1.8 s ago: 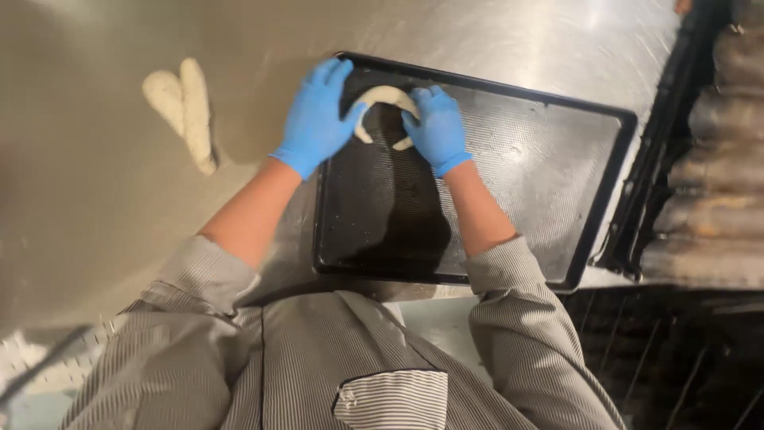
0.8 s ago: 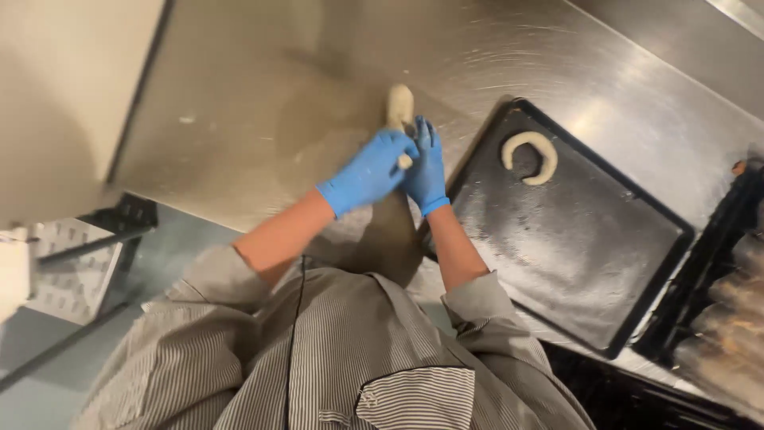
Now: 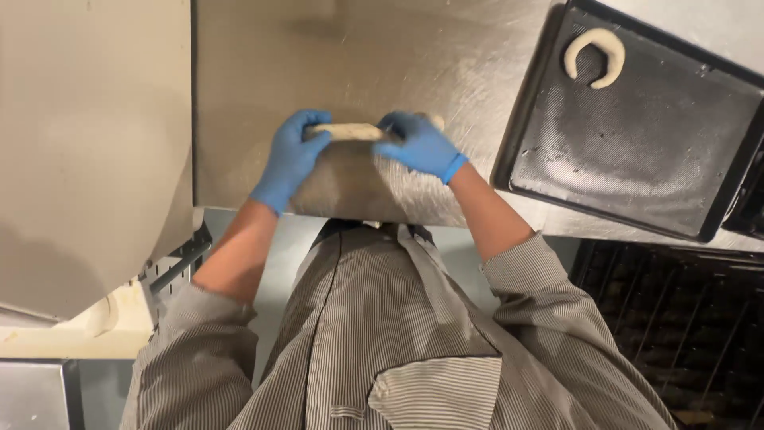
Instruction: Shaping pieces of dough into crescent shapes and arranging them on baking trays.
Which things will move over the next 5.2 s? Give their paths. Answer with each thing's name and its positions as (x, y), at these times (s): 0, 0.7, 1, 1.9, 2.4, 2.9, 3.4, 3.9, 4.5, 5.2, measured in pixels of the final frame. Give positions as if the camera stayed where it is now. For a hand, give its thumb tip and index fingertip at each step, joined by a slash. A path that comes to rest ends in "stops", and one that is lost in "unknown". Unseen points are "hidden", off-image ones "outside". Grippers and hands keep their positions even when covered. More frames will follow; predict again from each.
pale dough piece: (351, 131) (354, 135) (360, 147) (378, 187) (377, 215) (378, 184) (390, 152) (406, 175) (658, 203) (721, 137)
left hand: (330, 135)/(329, 120) (346, 113)/(334, 82) (346, 172)/(334, 135) (363, 198)/(341, 154) (342, 224)/(317, 183) (326, 182)/(294, 143) (341, 128)/(300, 79) (376, 182)/(376, 167) (633, 215)/(619, 202) (689, 135)/(692, 126)
right hand: (384, 145)/(388, 133) (413, 98)/(420, 75) (348, 171)/(349, 133) (395, 195)/(429, 160) (410, 230)/(439, 197) (440, 191)/(480, 162) (448, 142)/(496, 113) (432, 181)/(438, 170) (651, 216)/(655, 208) (720, 151)/(742, 142)

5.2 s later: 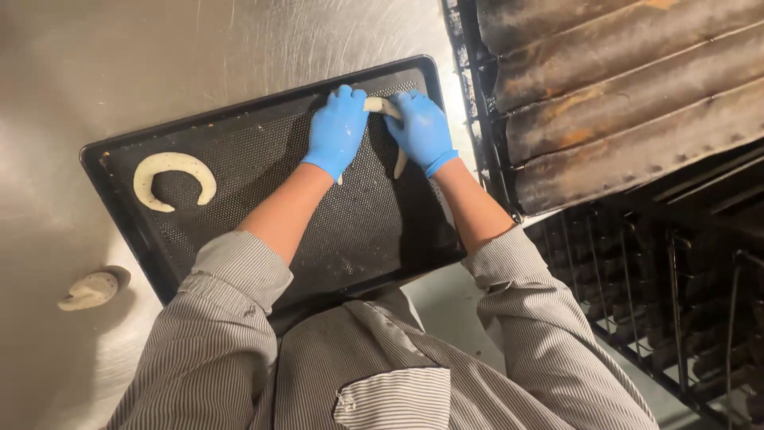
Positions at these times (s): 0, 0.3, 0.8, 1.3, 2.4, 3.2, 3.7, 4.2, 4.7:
pale dough piece: (377, 105) (374, 101) (379, 93) (375, 94) (327, 85) stops
pale dough piece: (91, 290) (91, 290) (91, 290) (91, 290) (91, 290) (37, 331) (41, 326) stops
left hand: (362, 115)/(355, 106) (355, 136)/(359, 106) (351, 140)/(356, 131) (358, 145)/(368, 114) (77, 272)/(46, 260) (70, 327)/(54, 302) (37, 318)/(46, 308) (113, 315)/(87, 293) (45, 295)/outside
right hand: (385, 122)/(392, 102) (398, 133)/(399, 110) (410, 141)/(404, 133) (395, 139)/(393, 118) (138, 275)/(119, 257) (77, 316)/(78, 299) (83, 283)/(90, 270) (104, 318)/(92, 286) (70, 271)/(68, 231)

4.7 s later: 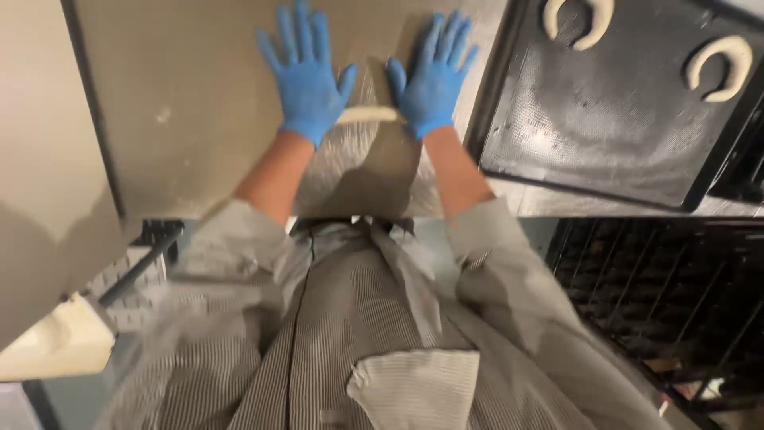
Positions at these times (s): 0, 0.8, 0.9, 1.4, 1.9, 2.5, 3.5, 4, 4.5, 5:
pale dough piece: (368, 115) (354, 166) (352, 186) (344, 149) (356, 163) (366, 202) outside outside outside outside
left hand: (356, 79)/(321, 28) (321, 148)/(285, 101) (324, 200)/(300, 154) (284, 124)/(231, 89) (297, 152)/(248, 110) (325, 210)/(307, 165) (612, 142)/(602, 131) (617, 90)/(618, 77) (590, 123)/(608, 117) (597, 124)/(597, 117)
right hand: (391, 71)/(435, 28) (404, 154)/(432, 109) (411, 204)/(423, 170) (417, 135)/(456, 91) (420, 151)/(458, 110) (409, 209)/(430, 170) (623, 143)/(632, 138) (638, 101)/(654, 88) (641, 147)/(635, 131) (635, 140)/(642, 128)

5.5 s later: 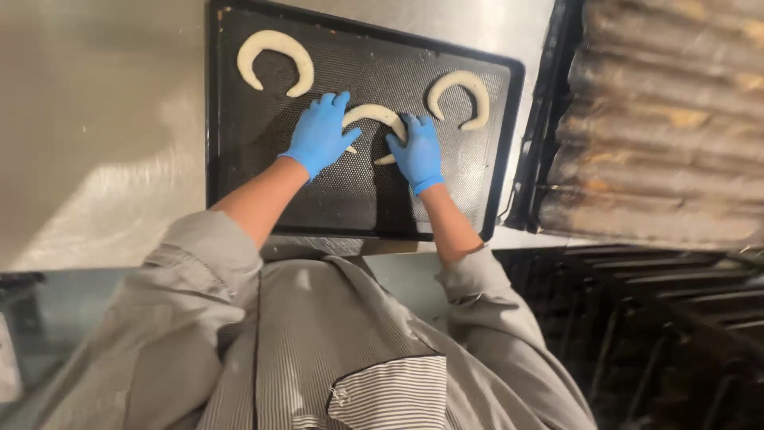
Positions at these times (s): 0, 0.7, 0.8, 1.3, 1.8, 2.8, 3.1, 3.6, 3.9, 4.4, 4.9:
pale dough piece: (374, 112) (283, 244) stops
pale dough piece: hidden hidden hidden outside outside outside outside (24, 296) (27, 288) (13, 289) (20, 357)
left hand: (350, 133)/(342, 108) (155, 382)/(151, 367) (124, 429)/(122, 412) outside outside outside outside outside (99, 267)/(76, 241) (69, 275)/(74, 265) (88, 358)/(89, 320)
right hand: (391, 142)/(400, 122) (209, 341)/(205, 327) (179, 380)/(175, 364) outside outside outside/(35, 405) (74, 356)/(93, 348) (121, 287)/(114, 281) (105, 278)/(96, 250) (105, 275)/(115, 264) (98, 356)/(104, 323)

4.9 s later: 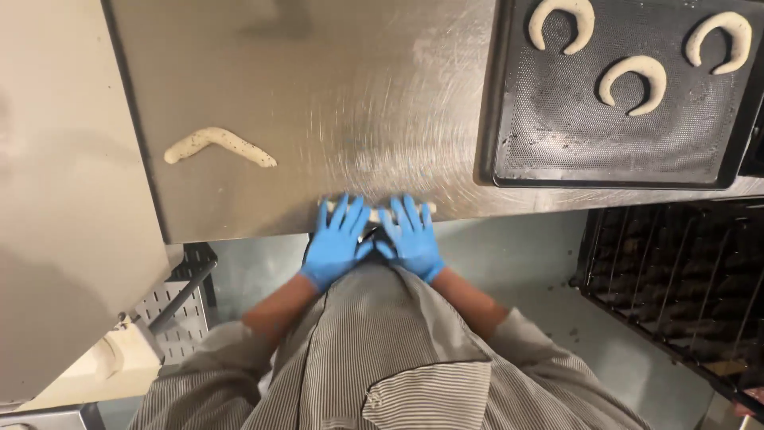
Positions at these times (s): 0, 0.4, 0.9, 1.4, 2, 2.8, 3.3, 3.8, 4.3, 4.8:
pale dough piece: (376, 214) (383, 160) (383, 180) (378, 218) (375, 245) (404, 192) (539, 141) (553, 145) stops
left hand: (368, 235)/(364, 197) (364, 153)/(336, 112) (353, 178)/(314, 130) (334, 255)/(327, 208) (321, 277)/(323, 232) (370, 199)/(363, 189) (504, 145)/(500, 141) (504, 174)/(503, 172) (527, 156)/(530, 137) (509, 166)/(519, 155)
right hand: (377, 233)/(382, 199) (406, 143)/(433, 105) (410, 167)/(445, 125) (409, 237)/(426, 196) (417, 265)/(428, 226) (422, 199)/(430, 187) (540, 149)/(541, 148) (553, 177)/(545, 172) (546, 157)/(557, 138) (553, 174)/(560, 156)

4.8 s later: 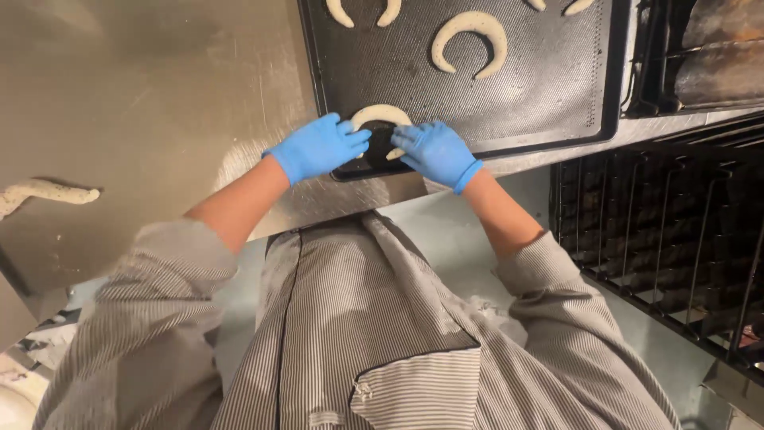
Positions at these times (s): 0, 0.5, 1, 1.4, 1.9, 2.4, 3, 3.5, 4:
pale dough piece: (381, 112) (379, 113) (365, 117) (307, 122) stops
pale dough piece: (38, 188) (38, 188) (38, 188) (41, 170) (49, 173) (145, 148) (187, 201) (178, 197) (146, 157)
left hand: (350, 145)/(358, 130) (349, 150)/(349, 149) (282, 157)/(276, 130) (37, 188)/outside (42, 182)/(25, 171) (114, 162)/(110, 138) (186, 237)/(176, 202) (156, 203)/(116, 162) (84, 152)/(8, 127)
right hand: (404, 145)/(404, 125) (400, 152)/(398, 146) (382, 172)/(378, 155) (282, 204)/(275, 193) (73, 193)/(69, 169) (158, 159)/(150, 145) (183, 241)/(165, 202) (195, 201)/(202, 148) (187, 144)/(219, 94)

